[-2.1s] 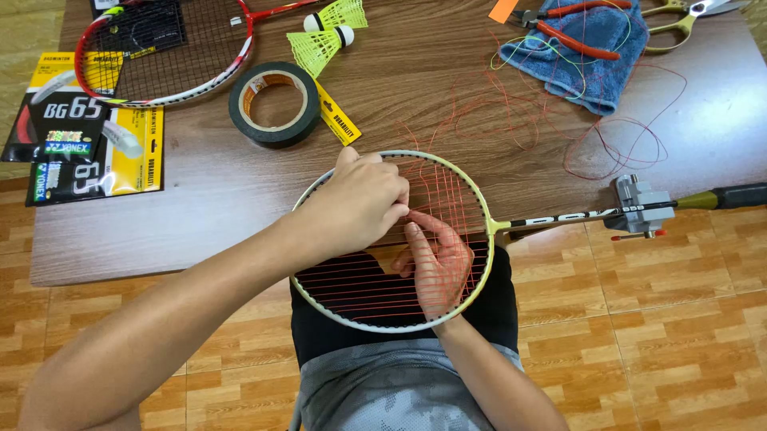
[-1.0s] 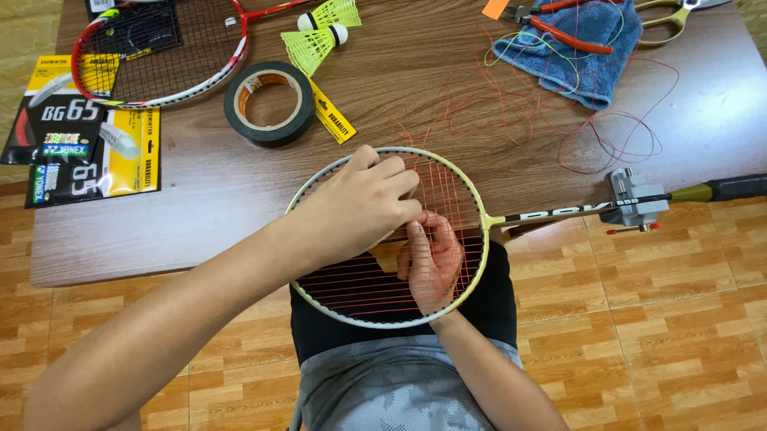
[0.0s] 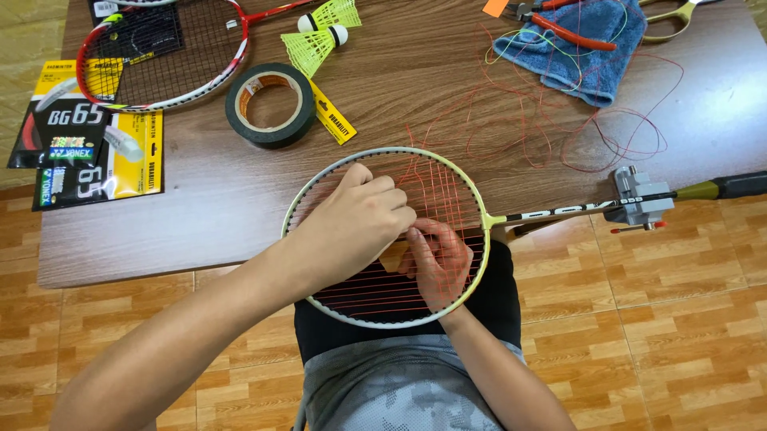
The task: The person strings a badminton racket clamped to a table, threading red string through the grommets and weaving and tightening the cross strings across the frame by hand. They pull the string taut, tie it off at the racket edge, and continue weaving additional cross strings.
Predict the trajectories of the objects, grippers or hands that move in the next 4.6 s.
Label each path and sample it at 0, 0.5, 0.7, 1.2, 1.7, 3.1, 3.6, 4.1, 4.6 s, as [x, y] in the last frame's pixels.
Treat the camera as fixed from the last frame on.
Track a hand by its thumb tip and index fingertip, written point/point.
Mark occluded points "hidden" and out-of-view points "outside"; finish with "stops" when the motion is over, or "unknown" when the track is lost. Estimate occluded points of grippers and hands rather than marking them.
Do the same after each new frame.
left hand: [397, 230]/[395, 231] [399, 235]/[391, 234] [411, 244]/[404, 235] [404, 248]/[393, 246] [404, 250]/[397, 246] [404, 256]/[402, 246] [406, 263]/[397, 257] [400, 257]/[393, 253] [402, 267]/[399, 263]
right hand: [412, 232]/[410, 225] [414, 240]/[410, 235] [417, 239]/[412, 232] [420, 241]/[413, 236] [419, 245]/[416, 238] [420, 253]/[410, 248] [430, 249]/[424, 250] [425, 257]/[420, 254] [417, 261]/[416, 257]

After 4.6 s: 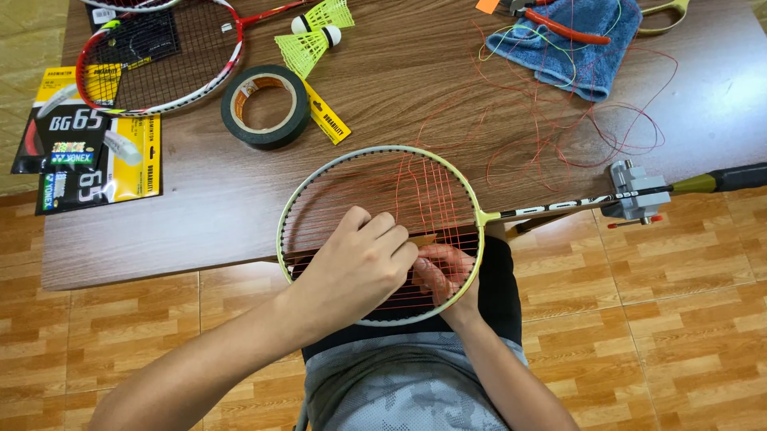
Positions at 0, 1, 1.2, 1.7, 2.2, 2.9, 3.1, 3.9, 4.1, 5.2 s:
left hand: [401, 267]/[398, 262] [409, 277]/[402, 272] [409, 278]/[400, 275] [404, 282]/[405, 276] [413, 293]/[408, 284] [399, 296]/[404, 289] [411, 297]/[419, 285] [412, 300]/[404, 295] [411, 299]/[405, 292] [419, 305]/[413, 300]
right hand: [419, 261]/[418, 256] [426, 270]/[419, 264] [420, 272]/[421, 265] [434, 283]/[422, 272] [431, 276]/[428, 273] [426, 289]/[427, 287] [427, 290]/[428, 285] [432, 288]/[431, 288] [430, 290]/[428, 290] [425, 299]/[425, 299]

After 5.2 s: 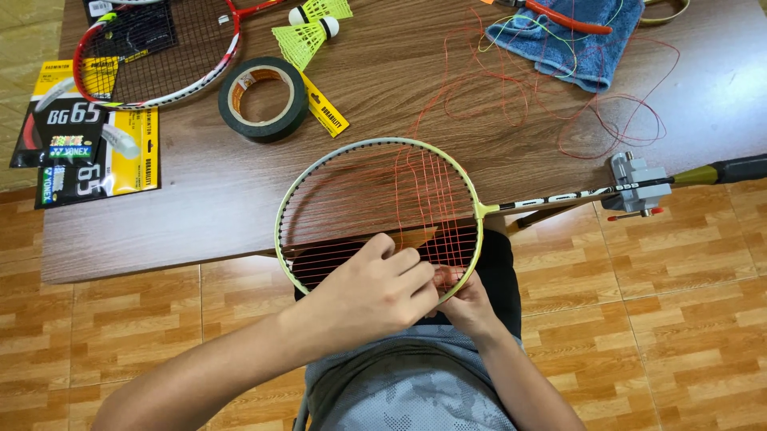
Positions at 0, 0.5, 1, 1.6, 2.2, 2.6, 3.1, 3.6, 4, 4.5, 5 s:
left hand: [419, 300]/[414, 294] [416, 305]/[413, 298] [403, 299]/[406, 296] [405, 296]/[411, 296] [407, 300]/[412, 295] [410, 296]/[414, 292] [411, 301]/[418, 294] [413, 301]/[423, 297] [411, 303]/[418, 296] [410, 302]/[408, 297] [414, 297]/[409, 296]

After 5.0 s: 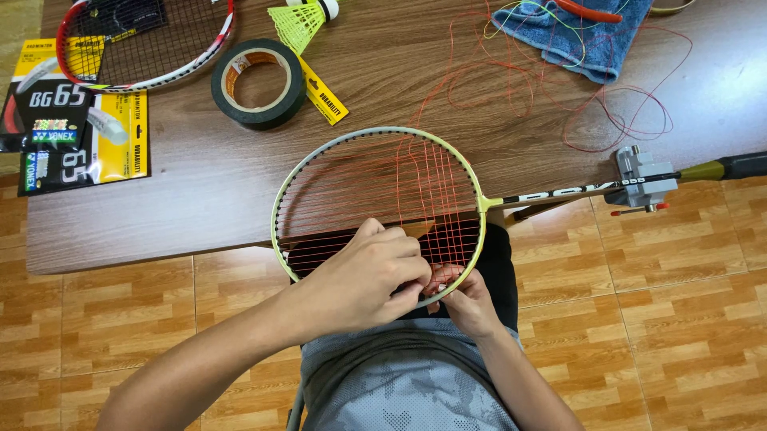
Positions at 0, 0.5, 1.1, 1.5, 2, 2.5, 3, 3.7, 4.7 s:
red badminton string: [423, 208] [423, 208] [423, 208] [424, 209] [423, 209] [424, 209] [424, 207] [441, 239] [443, 262]
left hand: [419, 293]/[413, 292] [419, 297]/[420, 293] [417, 297]/[419, 293] [420, 294]/[418, 291] [420, 297]/[418, 294] [421, 300]/[426, 293] [417, 300]/[418, 294] [470, 327]/[485, 298] [362, 302]/[356, 305]
right hand: [443, 290]/[434, 286] [443, 289]/[436, 284] [443, 290]/[434, 286] [441, 290]/[435, 286] [440, 290]/[433, 287] [441, 292]/[433, 286] [439, 303]/[432, 306] [538, 320]/[531, 321] [479, 301]/[469, 304]

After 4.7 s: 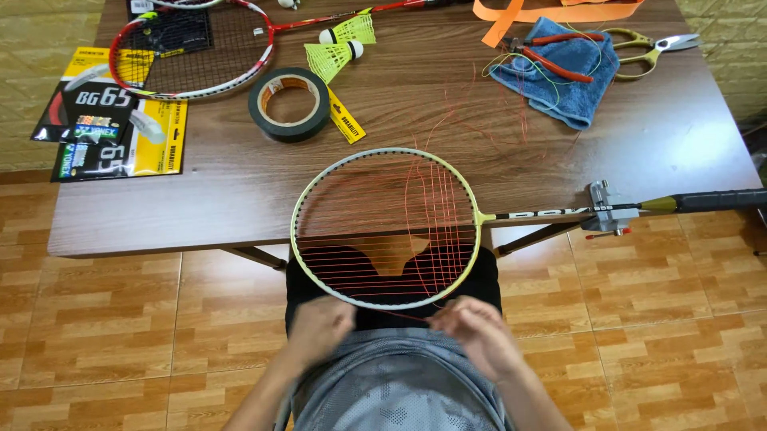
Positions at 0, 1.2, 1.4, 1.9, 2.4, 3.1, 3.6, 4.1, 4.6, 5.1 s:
red badminton string: [429, 281] [430, 286] [432, 290] [429, 274] [439, 281] [433, 278] [431, 272] [432, 265] [427, 237] [426, 236]
left hand: [349, 317]/[343, 321] [176, 261]/[181, 258] [286, 255]/[293, 256] [295, 249]/[306, 268] [293, 248]/[304, 264] [298, 247]/[307, 264] [295, 245]/[307, 261] [248, 188]/[239, 198] [422, 145]/[417, 145] [421, 149]/[416, 150]
right hand: [461, 318]/[451, 321] [596, 329]/[595, 320] [505, 307]/[484, 298] [432, 314]/[427, 326] [573, 306]/[565, 326] [438, 319]/[435, 315] [450, 317]/[446, 319] [465, 312]/[454, 320] [464, 318]/[457, 328] [462, 319]/[456, 329]

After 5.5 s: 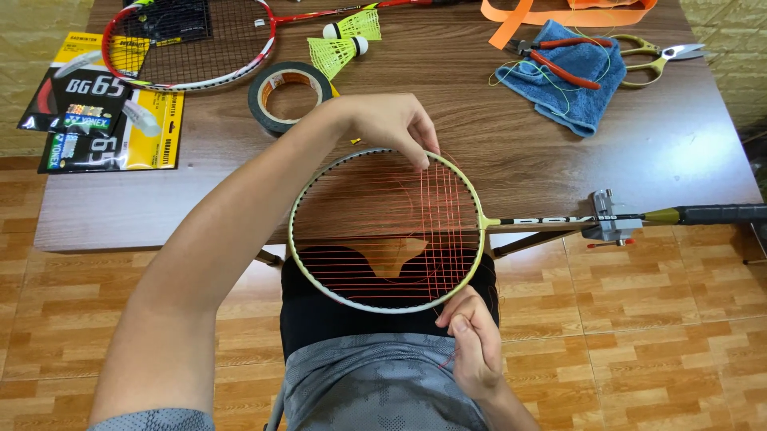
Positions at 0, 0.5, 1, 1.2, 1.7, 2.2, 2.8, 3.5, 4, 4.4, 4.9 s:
red badminton string: [428, 237] [425, 237] [425, 265] [434, 305] [434, 352] [448, 373] [464, 342] [456, 344] [454, 335] [451, 325] [448, 323]
left hand: [422, 165]/[432, 158] [423, 177]/[442, 166] [380, 128]/[367, 137] [266, 141]/[250, 141] outside [279, 381]/[276, 378] [401, 397]/[386, 391] [383, 377]/[378, 373] [426, 398]/[414, 387] [415, 391]/[401, 380] [412, 384]/[400, 371]
right hand: [461, 321]/[454, 331] [459, 321]/[453, 333] [460, 329]/[458, 340] [478, 336]/[480, 331] outside [618, 397]/[631, 417] [543, 368]/[539, 327] [472, 384]/[480, 401] [434, 395]/[434, 371] [424, 370]/[431, 382] [421, 370]/[421, 376]

